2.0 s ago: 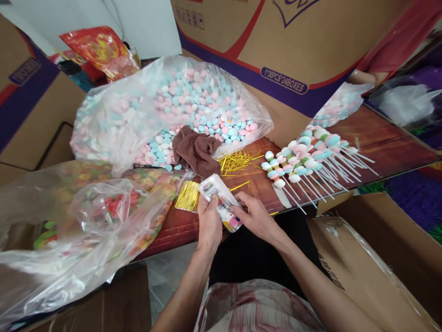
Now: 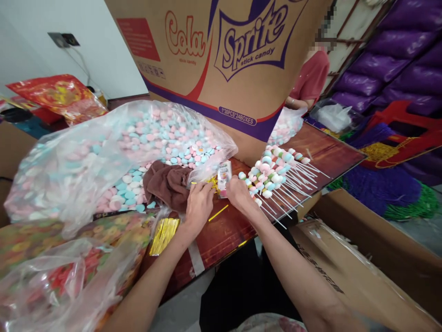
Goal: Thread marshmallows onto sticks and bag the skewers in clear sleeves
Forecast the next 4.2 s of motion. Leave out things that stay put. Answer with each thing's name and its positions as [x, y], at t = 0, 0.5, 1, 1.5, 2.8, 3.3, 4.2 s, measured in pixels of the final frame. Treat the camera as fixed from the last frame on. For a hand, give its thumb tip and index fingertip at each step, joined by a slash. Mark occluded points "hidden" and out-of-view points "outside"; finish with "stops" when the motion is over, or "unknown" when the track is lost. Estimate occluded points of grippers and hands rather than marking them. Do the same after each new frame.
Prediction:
single printed clear sleeve: hidden hidden [213, 196] [209, 203] [199, 203] [199, 203] [204, 202]
marshmallow skewer: hidden hidden hidden [254, 197] [242, 210] [237, 216] [232, 215]
left hand: [213, 189]/[217, 186] [224, 181]/[225, 183] [216, 198]/[210, 198] [223, 206]/[219, 207] [198, 197]/[198, 203] [213, 200]/[211, 205] [217, 201]/[216, 200]
right hand: [225, 186]/[226, 183] [236, 203]/[235, 203] [226, 198]/[228, 204] [224, 209]/[222, 214] [263, 225]/[256, 225] [257, 226]/[252, 231] [250, 229]/[243, 235]

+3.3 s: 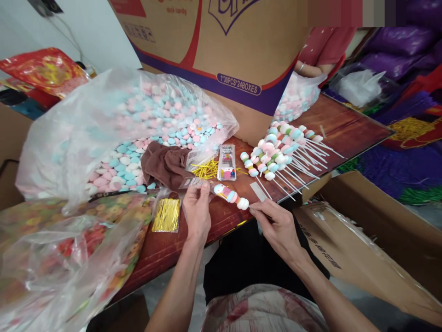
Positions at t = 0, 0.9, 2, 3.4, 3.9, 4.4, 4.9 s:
single printed clear sleeve: [195, 184] [199, 183] [210, 176] [195, 183] [196, 184] [200, 191] [197, 190]
marshmallow skewer: [232, 197] [227, 196] [225, 199] [217, 202] stops
left hand: [208, 181]/[207, 186] [212, 182]/[213, 181] [220, 184]/[226, 186] [196, 176]/[207, 181] [207, 178]/[213, 183] [212, 180]/[217, 188] [205, 179]/[214, 184]
right hand: [254, 207]/[249, 212] [248, 210]/[241, 215] [235, 216]/[234, 222] [230, 216]/[230, 223] [231, 218]/[227, 202] [233, 209]/[223, 198] [228, 210]/[222, 196]

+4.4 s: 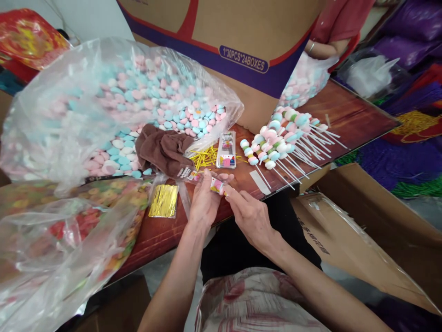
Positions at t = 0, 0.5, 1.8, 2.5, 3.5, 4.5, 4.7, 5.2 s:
single printed clear sleeve: [198, 177] [195, 176] [194, 172] [191, 170] [197, 175] [191, 170] [190, 167] [194, 168]
left hand: [210, 166]/[216, 175] [203, 164]/[212, 171] [219, 170]/[219, 174] [202, 166]/[206, 169] [210, 169]/[213, 175] [212, 170]/[213, 172] [211, 170]/[214, 171] [215, 172]/[219, 174]
right hand: [231, 196]/[221, 185] [226, 197]/[220, 183] [229, 201]/[223, 202] [228, 195]/[225, 203] [233, 198]/[215, 187] [231, 195]/[222, 177] [228, 196]/[218, 180] [227, 198]/[214, 183]

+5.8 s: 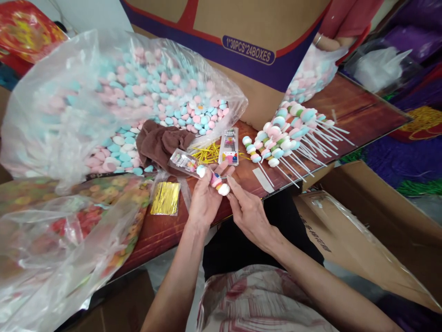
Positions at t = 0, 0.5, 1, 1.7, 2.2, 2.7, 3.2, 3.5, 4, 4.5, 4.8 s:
single printed clear sleeve: [191, 165] [190, 165] [191, 163] [203, 157] [205, 156] [205, 157] [200, 167] [199, 167] [202, 161] [190, 163] [192, 161]
marshmallow skewer: [215, 182] [214, 181] [214, 181] [220, 173] [220, 172] [221, 174] [220, 176] [220, 178] [218, 176] [211, 181] [211, 181]
left hand: [211, 167]/[217, 166] [209, 166]/[216, 167] [227, 173]/[227, 171] [215, 171]/[214, 174] [217, 179]/[217, 173] [216, 180]/[220, 178] [219, 186]/[220, 189] [219, 186]/[218, 188] [208, 174]/[214, 180] [208, 168]/[212, 170] [213, 170]/[217, 172]
right hand: [231, 194]/[224, 174] [227, 194]/[221, 176] [226, 192]/[217, 182] [229, 184]/[223, 176] [227, 185]/[223, 177] [229, 186]/[225, 180] [235, 188]/[225, 176] [235, 190]/[222, 177] [232, 193]/[217, 180] [230, 194]/[219, 175] [229, 195]/[214, 182]

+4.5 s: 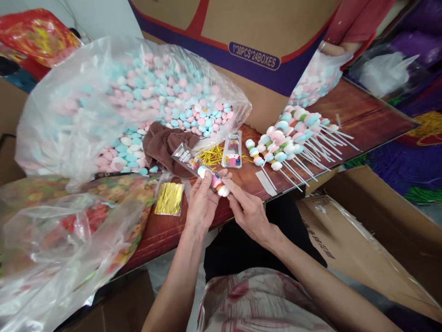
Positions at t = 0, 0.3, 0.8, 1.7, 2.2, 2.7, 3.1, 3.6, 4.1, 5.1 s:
single printed clear sleeve: [194, 164] [196, 163] [196, 162] [195, 164] [201, 159] [204, 158] [203, 158] [201, 161] [199, 161] [204, 163]
marshmallow skewer: [215, 183] [214, 182] [217, 181] [215, 182] [215, 174] [219, 173] [219, 174] [215, 178] [216, 175] [215, 178]
left hand: [212, 170]/[216, 171] [216, 171]/[221, 174] [215, 168]/[221, 172] [220, 168]/[222, 173] [225, 172]/[235, 179] [213, 174]/[213, 175] [217, 176]/[216, 177] [218, 181]/[214, 185] [210, 169]/[212, 174] [211, 164]/[225, 172]
right hand: [233, 195]/[222, 176] [232, 197]/[217, 183] [230, 194]/[222, 180] [232, 195]/[224, 184] [229, 191]/[224, 195] [231, 188]/[229, 194] [230, 191]/[226, 194] [230, 193]/[224, 198] [232, 191]/[226, 194] [229, 194]/[217, 180]

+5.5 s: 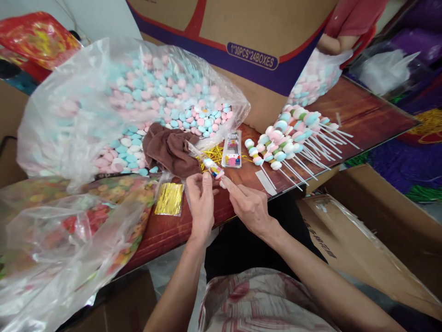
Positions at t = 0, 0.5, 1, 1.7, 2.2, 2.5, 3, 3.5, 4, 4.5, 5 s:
left hand: [210, 172]/[210, 176] [215, 180]/[216, 175] [211, 181]/[214, 179] [213, 187]/[212, 187] [213, 184]/[214, 183] [213, 183]/[215, 182] [211, 183]/[213, 182] [214, 182]/[214, 179] [211, 182]/[214, 178] [211, 184]/[214, 183] [213, 188]/[215, 189]
right hand: [233, 189]/[221, 177] [230, 185]/[233, 194] [231, 189]/[229, 193] [230, 189]/[225, 193] [228, 190]/[224, 190] [228, 190]/[223, 191] [228, 189]/[223, 192] [228, 188]/[225, 190] [226, 188]/[223, 191] [228, 191]/[224, 192] [226, 193]/[221, 193]

